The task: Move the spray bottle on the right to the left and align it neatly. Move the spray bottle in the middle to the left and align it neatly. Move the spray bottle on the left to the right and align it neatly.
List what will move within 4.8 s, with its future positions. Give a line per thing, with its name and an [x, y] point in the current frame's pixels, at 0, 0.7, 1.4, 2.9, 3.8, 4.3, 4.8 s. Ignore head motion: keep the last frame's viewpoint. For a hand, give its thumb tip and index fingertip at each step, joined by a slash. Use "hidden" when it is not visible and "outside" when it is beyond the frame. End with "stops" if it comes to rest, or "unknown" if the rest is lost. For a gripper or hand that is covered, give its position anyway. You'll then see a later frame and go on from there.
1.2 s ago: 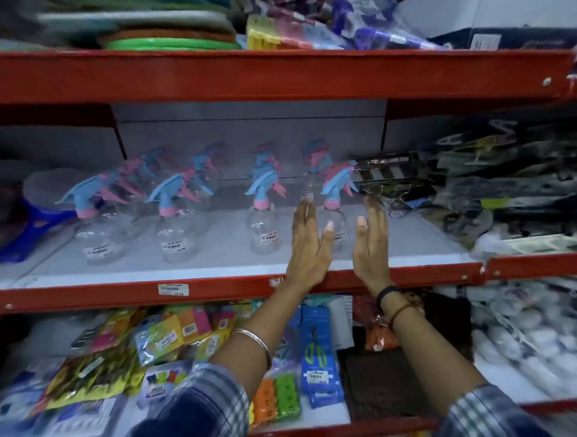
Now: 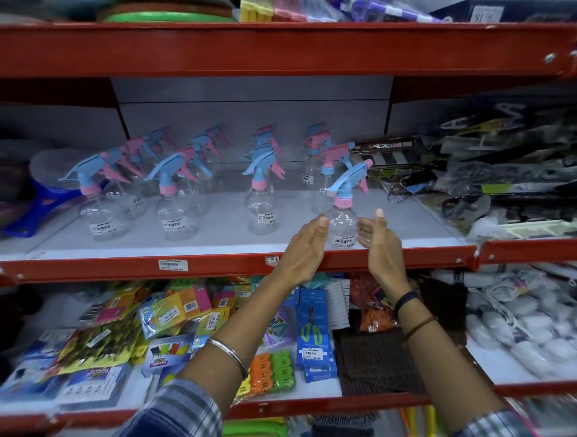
clear spray bottle with blue and pink trigger: [261, 200] [258, 199] [253, 220] stops
clear spray bottle with blue and pink trigger: [98, 206] [98, 206] [98, 206] [98, 206] [85, 217] [68, 224] [63, 225]
left hand: [326, 218]/[330, 210] [226, 179]/[249, 190] [212, 202]/[242, 210] [59, 205]/[108, 206] outside/[56, 206] outside/[37, 211] outside/[37, 214]
right hand: [380, 211]/[353, 222] [273, 186]/[268, 192] [272, 209]/[267, 214] [144, 215]/[153, 215] [56, 199]/[80, 207] [41, 210]/[71, 225] [38, 214]/[63, 224]

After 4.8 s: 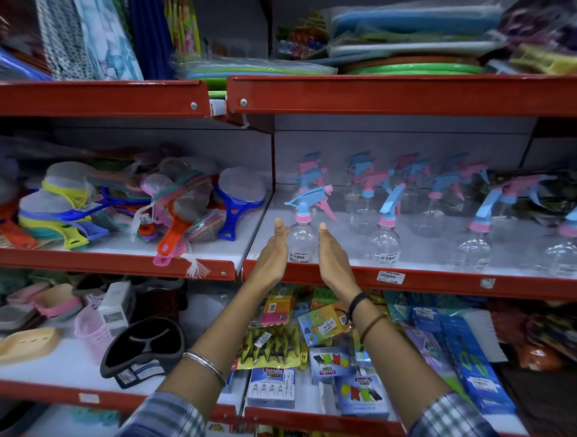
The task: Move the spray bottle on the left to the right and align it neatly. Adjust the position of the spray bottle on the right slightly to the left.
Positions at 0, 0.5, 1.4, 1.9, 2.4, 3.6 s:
left hand: [281, 217]/[290, 222] [299, 228]/[297, 217] [373, 223]/[368, 228] [411, 235]/[396, 223] [503, 239]/[464, 240] outside/[555, 242]
right hand: [325, 222]/[313, 232] [376, 239]/[354, 234] [417, 232]/[394, 238] [482, 245]/[451, 236] [527, 230]/[487, 234] outside

